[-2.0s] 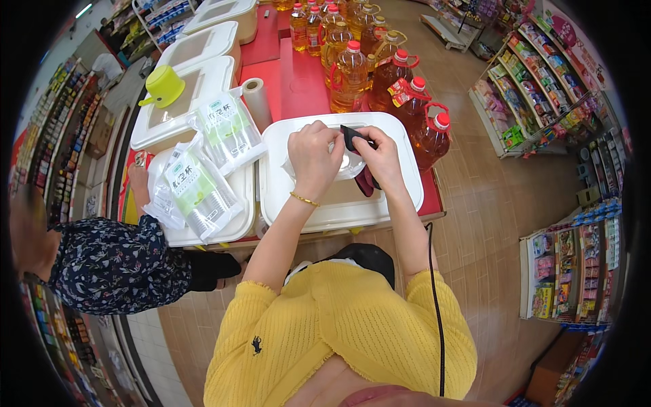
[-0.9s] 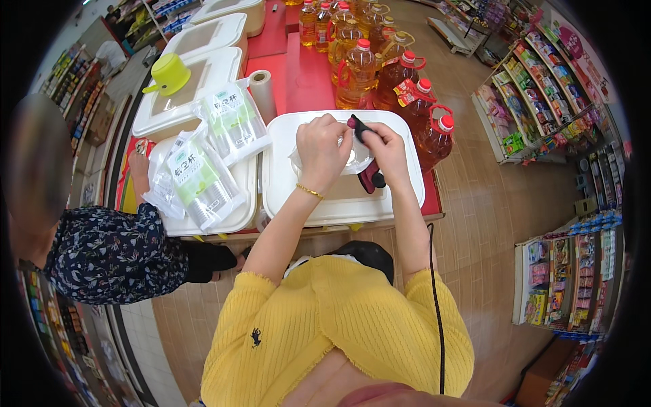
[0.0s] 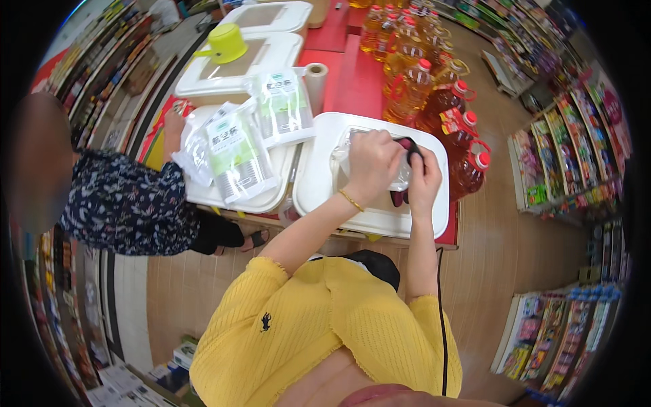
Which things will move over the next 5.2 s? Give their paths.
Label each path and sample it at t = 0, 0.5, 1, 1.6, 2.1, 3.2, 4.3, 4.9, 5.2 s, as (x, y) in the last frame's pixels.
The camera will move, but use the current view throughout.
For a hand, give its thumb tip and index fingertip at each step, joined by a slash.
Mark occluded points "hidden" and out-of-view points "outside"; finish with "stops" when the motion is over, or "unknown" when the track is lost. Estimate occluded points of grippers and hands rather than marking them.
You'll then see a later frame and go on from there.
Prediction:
black and maroon cloth: (406, 166) (399, 172) (390, 171) (392, 168) (390, 167) (390, 171) stops
left hand: (400, 152)/(398, 153) (368, 176)/(375, 157) (295, 135)/(289, 146) (293, 134)/(287, 149) (293, 134)/(286, 150) (290, 138)/(280, 150) (288, 139)/(279, 151) (291, 140)/(282, 153) (292, 143)/(283, 154)
right hand: (413, 156)/(411, 147) (402, 178)/(399, 174) (375, 176)/(373, 170) (380, 176)/(379, 168) (379, 175)/(378, 167) (376, 177)/(374, 171) stops

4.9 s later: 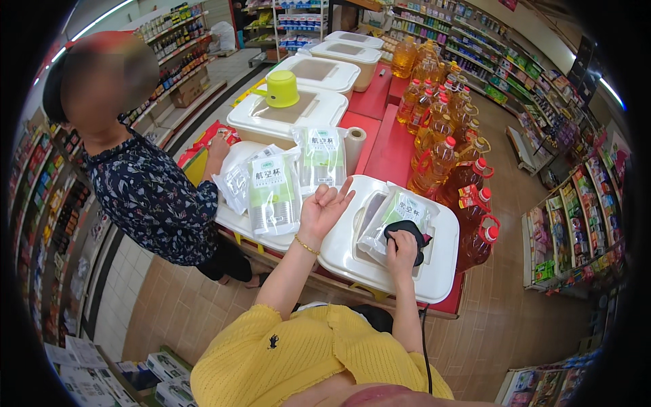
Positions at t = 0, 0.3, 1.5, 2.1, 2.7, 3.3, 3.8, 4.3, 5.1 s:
left hand: (327, 191)/(317, 200) (327, 193)/(317, 201) (321, 191)/(312, 199) (286, 165)/(282, 174) (294, 173)/(290, 182) (250, 169)/(247, 176) (284, 168)/(282, 174) (249, 180)/(251, 191) (299, 229)/(277, 205)
right hand: (392, 241)/(391, 235) (391, 241)/(391, 235) (392, 241)/(392, 235) (396, 240)/(395, 233) (397, 240)/(397, 234) (394, 241)/(394, 235) (396, 241)/(395, 234) (394, 242)/(394, 235) (385, 258)/(392, 239)

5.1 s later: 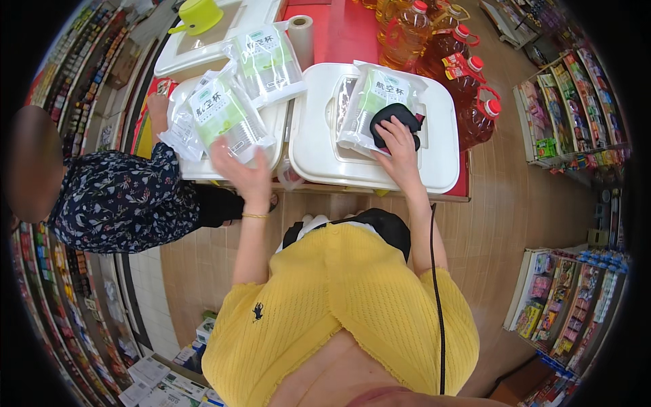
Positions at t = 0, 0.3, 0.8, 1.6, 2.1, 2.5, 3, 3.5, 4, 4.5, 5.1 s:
black and maroon cloth: (396, 124) (394, 131) (404, 137) (463, 151) (369, 103) (390, 143) (388, 142) (435, 156) (465, 162) (431, 112) (424, 129)
white and green pack of plastic cups: (378, 110) (379, 108) (376, 121) (387, 98) (393, 103) (367, 96) (354, 100) (431, 94) (436, 115) (431, 121) (427, 116)
left hand: (265, 150)/(229, 136) (359, 146)/(348, 118) (341, 86)/(328, 79) (321, 72)/(334, 72) (323, 85)/(337, 90) (312, 97)/(325, 93) (315, 95)/(333, 89) (426, 120)/(434, 110) (405, 148)/(419, 134) (405, 149)/(416, 141) (362, 134)/(372, 114)
right hand: (375, 152)/(377, 129) (377, 156)/(379, 142) (402, 162)/(394, 154) (485, 147)/(482, 138) (352, 126)/(350, 99) (390, 135)/(401, 114) (395, 114)/(396, 99) (472, 143)/(466, 135) (494, 154)/(481, 134) (424, 111)/(422, 92) (412, 131)/(410, 112)

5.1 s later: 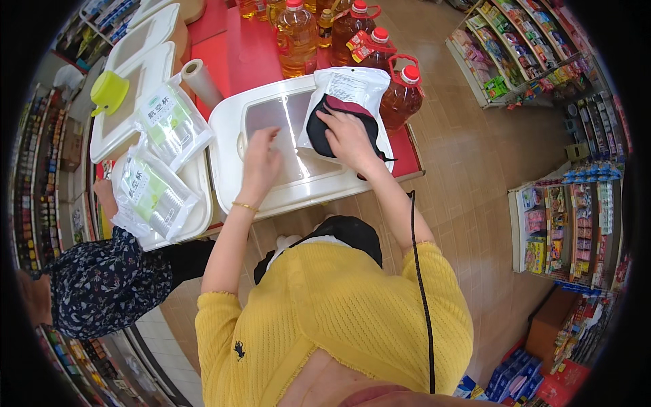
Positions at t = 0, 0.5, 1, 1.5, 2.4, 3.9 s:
black and maroon cloth: (342, 127) (348, 134) (346, 125) (352, 128) (350, 135) (351, 149)
white and green pack of plastic cups: (343, 112) (320, 138) (288, 153) (289, 155) (288, 156) hidden
left hand: (280, 156)/(282, 134) (286, 154)/(296, 133) (242, 177)/(248, 158) (239, 181)/(246, 162) (235, 185)/(244, 166) unknown
right hand: (330, 134)/(322, 115) (342, 135)/(335, 116) (336, 126)/(324, 114) (341, 124)/(327, 116) (342, 121)/(333, 114) (343, 127)/(336, 120)

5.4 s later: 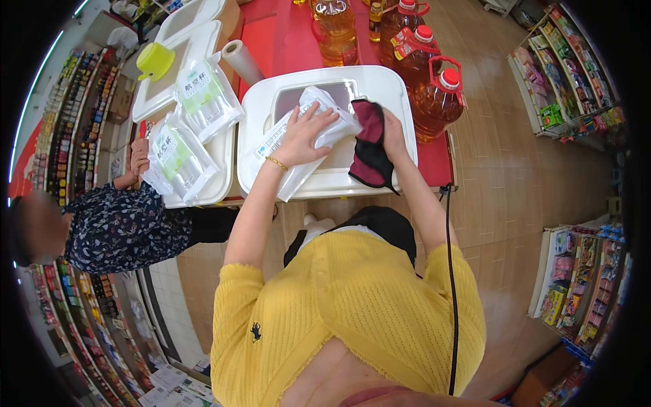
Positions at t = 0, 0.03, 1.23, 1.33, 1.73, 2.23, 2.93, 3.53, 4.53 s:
black and maroon cloth: (370, 144) (369, 146) (328, 94) (308, 96) (283, 76) (268, 85) (307, 78) (300, 107) (405, 134)
white and green pack of plastic cups: (300, 140) (299, 141) (281, 88) (276, 93) (265, 103) (261, 116) (268, 117) (262, 121) (312, 108)
left hand: (325, 152)/(336, 115) (325, 152)/(336, 115) (251, 53)/(263, 50) (248, 56)/(262, 51) (240, 63)/(257, 59) (227, 77)/(259, 73) (242, 92)/(253, 101) (236, 118)/(257, 105) (236, 145)/(220, 130)
right hand: (373, 116)/(365, 111) (369, 118)/(362, 114) (331, 76)/(322, 57) (310, 77)/(303, 59) (284, 74)/(275, 57) (266, 84)/(259, 67) (320, 47)/(311, 34) (308, 83)/(297, 67) (406, 126)/(422, 108)

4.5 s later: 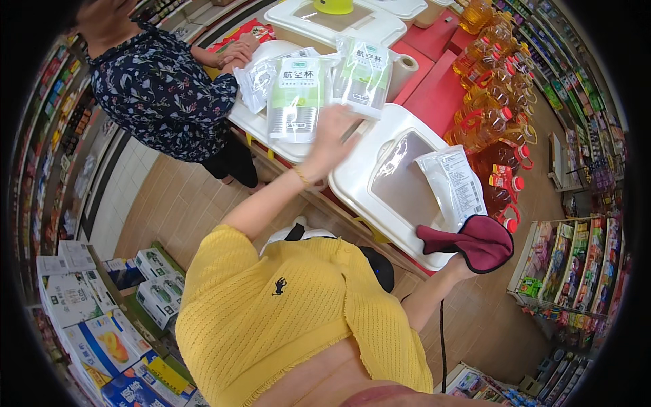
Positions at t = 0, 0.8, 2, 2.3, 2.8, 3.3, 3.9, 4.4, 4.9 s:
black and maroon cloth: (474, 243) (427, 189) (370, 183) (376, 178) (418, 132) (411, 151) (412, 156) (414, 143) (408, 178)
white and green pack of plastic cups: (298, 97) (340, 116) (387, 149) (400, 145) (399, 145) (404, 145) (405, 146) (410, 149) (413, 149)
left hand: (357, 138)/(361, 116) (327, 146)/(312, 122) (372, 117)/(369, 110) (392, 105)/(395, 105) (397, 114)/(405, 113) (399, 105)/(406, 110) (401, 109)/(409, 115) (402, 114)/(413, 124) (400, 110)/(411, 117)
right hand: (480, 240)/(495, 237) (442, 189)/(443, 171) (362, 192)/(355, 171) (370, 185)/(364, 165) (420, 129)/(432, 110) (399, 150)/(425, 125) (399, 155)/(427, 132) (416, 129)/(427, 132) (399, 174)/(432, 152)

